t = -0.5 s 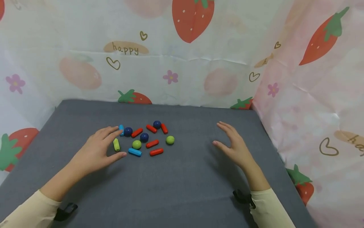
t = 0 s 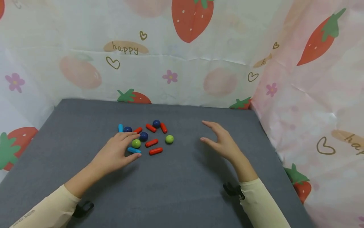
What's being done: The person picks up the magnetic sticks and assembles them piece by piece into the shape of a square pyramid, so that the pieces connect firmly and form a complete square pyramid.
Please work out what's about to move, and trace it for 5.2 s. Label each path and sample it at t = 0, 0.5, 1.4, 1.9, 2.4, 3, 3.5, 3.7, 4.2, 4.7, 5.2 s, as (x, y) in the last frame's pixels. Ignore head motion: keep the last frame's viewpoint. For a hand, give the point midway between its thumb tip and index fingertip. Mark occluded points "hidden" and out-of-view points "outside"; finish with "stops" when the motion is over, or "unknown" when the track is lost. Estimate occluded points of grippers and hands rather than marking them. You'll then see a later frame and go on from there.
green magnetic ball: (169, 139) (169, 139) (169, 139) (169, 139) (169, 139) (169, 140) (176, 141) (179, 142) (185, 148) stops
red magnetic stick: (156, 151) (156, 151) (156, 151) (156, 151) (157, 151) (157, 148) (161, 146) (164, 146) (171, 146) (172, 147) (174, 149)
left hand: (141, 144) (152, 145) (156, 150) (156, 151) (156, 150) (157, 147) (161, 145) (164, 145) (170, 144) (171, 146) (172, 147)
right hand: (198, 130) (187, 130) (175, 135) (170, 135) (168, 136) (167, 137) (173, 137) (176, 139) (182, 144) stops

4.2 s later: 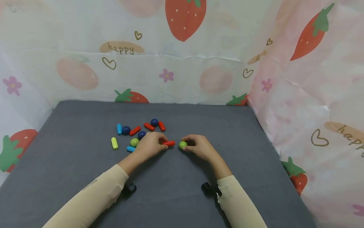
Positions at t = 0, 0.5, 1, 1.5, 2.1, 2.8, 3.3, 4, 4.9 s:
green magnetic ball: (134, 142) (134, 142) (134, 142) (134, 142) (134, 142) (134, 142) (135, 143) (136, 141) (153, 144)
left hand: (167, 143) (169, 144) (170, 145) (170, 145) (157, 142) (138, 138) (138, 139) (139, 139) (155, 142)

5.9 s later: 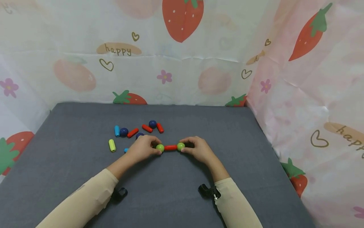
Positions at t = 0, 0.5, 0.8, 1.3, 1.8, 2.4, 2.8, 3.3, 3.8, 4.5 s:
green magnetic ball: (181, 147) (181, 147) (182, 149) (181, 153) (179, 158) (176, 161) stops
green magnetic ball: (160, 148) (160, 148) (160, 148) (163, 146) (165, 144) (169, 142) (171, 143) stops
left hand: (161, 146) (162, 146) (163, 146) (163, 144) (166, 142) (169, 140) (171, 140) (172, 141) (170, 140) (143, 144)
right hand: (178, 144) (178, 144) (179, 146) (180, 150) (178, 155) (175, 157) (175, 156) (176, 142) (171, 139) (171, 139)

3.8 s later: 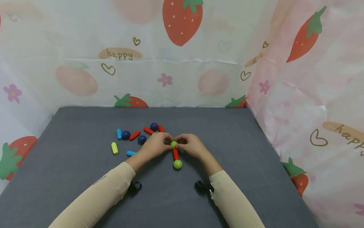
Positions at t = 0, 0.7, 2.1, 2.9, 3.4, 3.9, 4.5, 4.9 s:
light blue magnetic stick: (133, 154) hidden (147, 146) (162, 143) (169, 146) stops
left hand: (172, 142) (144, 146) (148, 145) (163, 142) (168, 144) (169, 144) (165, 141) (154, 136)

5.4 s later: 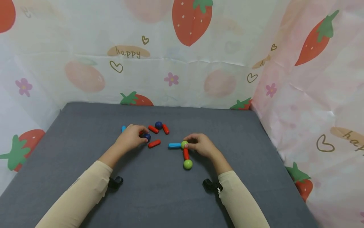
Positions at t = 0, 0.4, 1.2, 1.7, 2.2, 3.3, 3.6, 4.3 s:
green magnetic ball: (188, 164) (191, 164) (191, 163) (191, 163) (191, 163) (185, 170) (178, 171) (164, 163)
red magnetic stick: (186, 154) (189, 154) (190, 153) (190, 154) (189, 153) (188, 160) (185, 163) (175, 161)
green magnetic ball: (185, 145) (187, 144) (188, 144) (188, 144) (188, 144) (192, 151) (191, 155) (185, 159)
light blue magnetic stick: (175, 146) (178, 145) (178, 145) (178, 145) (178, 144) (182, 147) stops
dark blue magnetic ball: (146, 137) (146, 138) (148, 136) (156, 138) (166, 143) (173, 143) (175, 142) (181, 140)
left hand: (149, 135) (149, 135) (150, 134) (158, 136) (167, 141) (173, 141) (175, 140) (180, 138)
right hand: (182, 141) (184, 141) (185, 141) (185, 141) (185, 141) (189, 147) (190, 151) (186, 155)

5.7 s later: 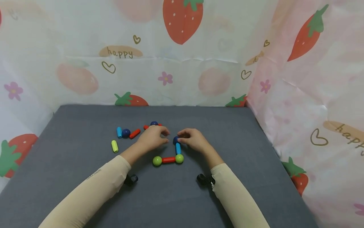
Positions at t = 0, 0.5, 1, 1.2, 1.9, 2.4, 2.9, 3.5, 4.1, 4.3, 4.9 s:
red magnetic stick: (150, 144) (150, 144) (150, 143) (150, 142) (163, 143) (168, 144) stops
left hand: (168, 136) (151, 140) (148, 143) (148, 142) (160, 142) (164, 144) (165, 145) (161, 137) (152, 121) (153, 121) (155, 123)

